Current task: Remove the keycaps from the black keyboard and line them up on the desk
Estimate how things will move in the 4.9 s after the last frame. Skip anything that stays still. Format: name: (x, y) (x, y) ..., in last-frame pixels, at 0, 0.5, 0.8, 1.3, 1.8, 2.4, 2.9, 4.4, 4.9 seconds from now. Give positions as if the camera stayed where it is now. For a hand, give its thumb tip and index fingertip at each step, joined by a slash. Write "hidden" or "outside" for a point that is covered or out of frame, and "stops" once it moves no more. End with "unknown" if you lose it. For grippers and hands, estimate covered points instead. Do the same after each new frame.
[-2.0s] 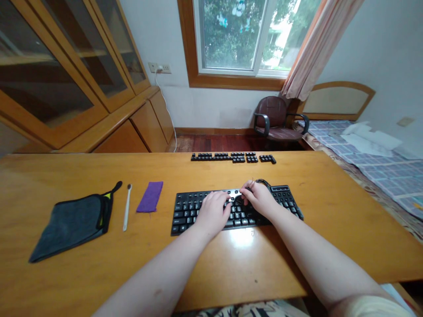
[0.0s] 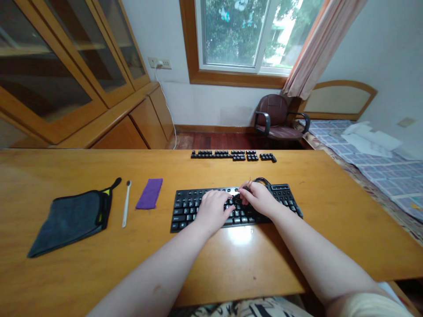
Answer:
wire keycap puller: (245, 188) (246, 188) (245, 188) (242, 191) (244, 193) (257, 186) (251, 188) (242, 197) (244, 206)
black keycap: hidden hidden hidden hidden (236, 199) (242, 194) (234, 196) (226, 193) (226, 195)
left hand: (233, 208)/(232, 199) (233, 208)/(234, 200) (233, 208)/(236, 200) (232, 208)/(235, 199) (233, 208)/(235, 198) (234, 207)/(236, 198) (234, 204)/(234, 195) (225, 194)/(227, 192) (226, 195)/(231, 192)
right hand: (239, 190)/(241, 196) (239, 191)/(239, 195) (239, 191)/(239, 196) (236, 197)/(235, 198) (236, 197)/(235, 196) (249, 185)/(243, 191) (243, 189)/(236, 194) (235, 211)/(229, 204) (235, 212)/(230, 205)

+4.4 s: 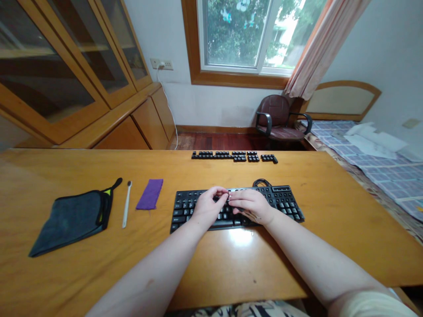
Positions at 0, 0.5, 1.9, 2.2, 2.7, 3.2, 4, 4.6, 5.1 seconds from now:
wire keycap puller: (243, 199) (244, 207) (240, 202) (245, 194) (231, 153) (234, 158) (235, 156) (235, 156) (240, 149)
black keycap: (226, 195) (226, 197) (229, 192) (236, 188) (230, 157) (229, 163) (232, 159) stops
right hand: (235, 212)/(229, 206) (235, 213)/(230, 207) (233, 204)/(228, 191) (237, 193)/(235, 185) (232, 160)/(232, 156) (230, 165)/(232, 161) (233, 162)/(233, 160) (233, 162)/(233, 160) (237, 147)/(236, 149)

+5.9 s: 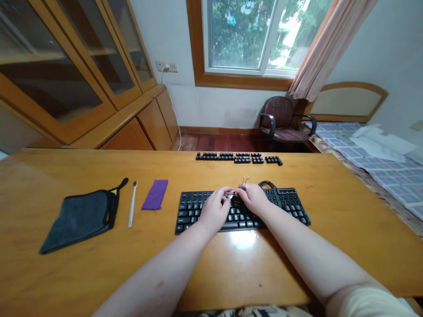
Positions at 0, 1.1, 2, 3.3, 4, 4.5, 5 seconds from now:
wire keycap puller: (243, 188) (239, 197) (252, 189) (250, 189) (251, 194) (239, 197) (238, 159)
black keycap: hidden (235, 203) (234, 198) (230, 194) (229, 192) (229, 192) (232, 163)
left hand: (226, 200)/(232, 191) (228, 201)/(233, 192) (229, 203)/(237, 198) (230, 199)/(233, 192) (226, 193)/(231, 190) (226, 192)/(229, 187) (224, 192)/(225, 185)
right hand: (236, 188)/(237, 195) (230, 203)/(228, 200) (246, 188)/(241, 195) (240, 192)/(234, 197) (240, 197)/(233, 199) (231, 200)/(226, 192) (232, 165)/(233, 163)

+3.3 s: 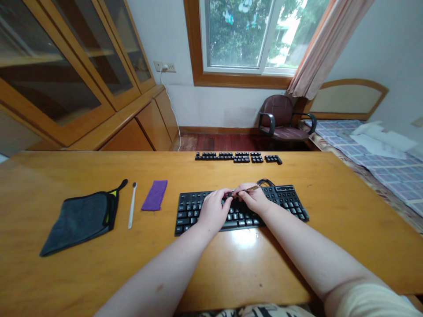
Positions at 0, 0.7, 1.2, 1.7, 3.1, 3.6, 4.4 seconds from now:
wire keycap puller: (249, 189) (251, 194) (238, 197) (237, 159) stops
black keycap: (230, 195) (229, 193) (228, 192) (231, 163) (229, 163) (232, 160) (232, 160)
left hand: (230, 199)/(232, 193) (225, 193)/(230, 191) (225, 193)/(229, 188) stops
right hand: (239, 192)/(233, 197) (239, 198)/(233, 200) (231, 200)/(226, 193) (231, 166)/(232, 163) (230, 163)/(231, 162) (233, 163)/(233, 161) (234, 162)/(234, 161)

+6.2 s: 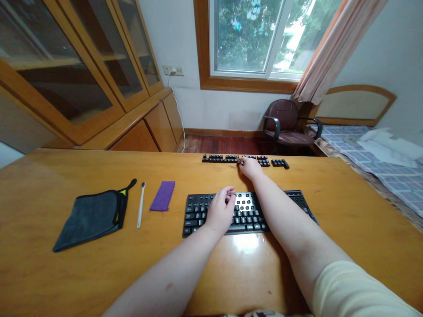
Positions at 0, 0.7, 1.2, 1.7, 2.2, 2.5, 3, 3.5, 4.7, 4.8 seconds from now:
black keyboard: (247, 213) (247, 213) (259, 213) stops
wire keycap puller: (242, 162) (261, 154) (265, 161) (258, 194) (253, 195) (251, 197) (250, 198) (248, 201) (266, 191) (267, 190)
black keycap: hidden hidden hidden hidden hidden hidden (242, 207) (242, 207) (251, 204) (252, 203)
left hand: (232, 197)/(234, 189) (231, 197)/(234, 190) (245, 212)/(249, 208) (243, 212)/(245, 201) (242, 212)/(244, 204) (242, 212)/(244, 204) (242, 213)/(244, 204) (246, 218)/(244, 201) stops
right hand: (241, 165)/(239, 164) (258, 153)/(252, 156) (263, 156)/(256, 167) (252, 193)/(251, 198) (246, 196)/(247, 202) (245, 199)/(245, 203) (244, 200)/(246, 204) (242, 201)/(243, 203) (254, 191)/(251, 200) (258, 188)/(254, 198)

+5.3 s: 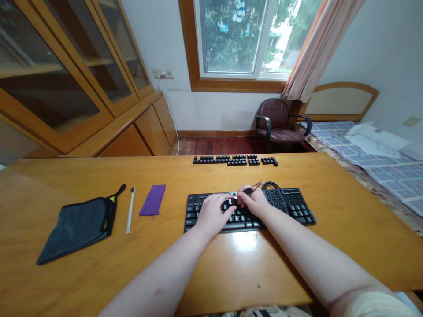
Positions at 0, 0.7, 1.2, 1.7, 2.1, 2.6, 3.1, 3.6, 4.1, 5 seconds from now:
wire keycap puller: (249, 191) (245, 197) (246, 198) (243, 204) (247, 201) (241, 202) (241, 200) (243, 201) (246, 193) (231, 160)
black keycap: (234, 202) (229, 201) (227, 197) (226, 196) (228, 196) (229, 196) (229, 196) (229, 195) (235, 187) (226, 163)
left hand: (233, 207)/(233, 198) (229, 205)/(232, 199) (227, 202)/(228, 195) (225, 197)/(226, 194) (224, 197)/(227, 195) (227, 200)/(230, 194) (228, 202)/(229, 192) (226, 201)/(229, 194) stops
right hand: (238, 193)/(239, 199) (234, 201)/(231, 203) (235, 200)/(230, 199) (232, 209)/(228, 205) (239, 197)/(232, 198) (234, 201)/(231, 196) (234, 202)/(230, 195) (233, 202)/(230, 194) (237, 193)/(236, 187) (229, 164)/(228, 161)

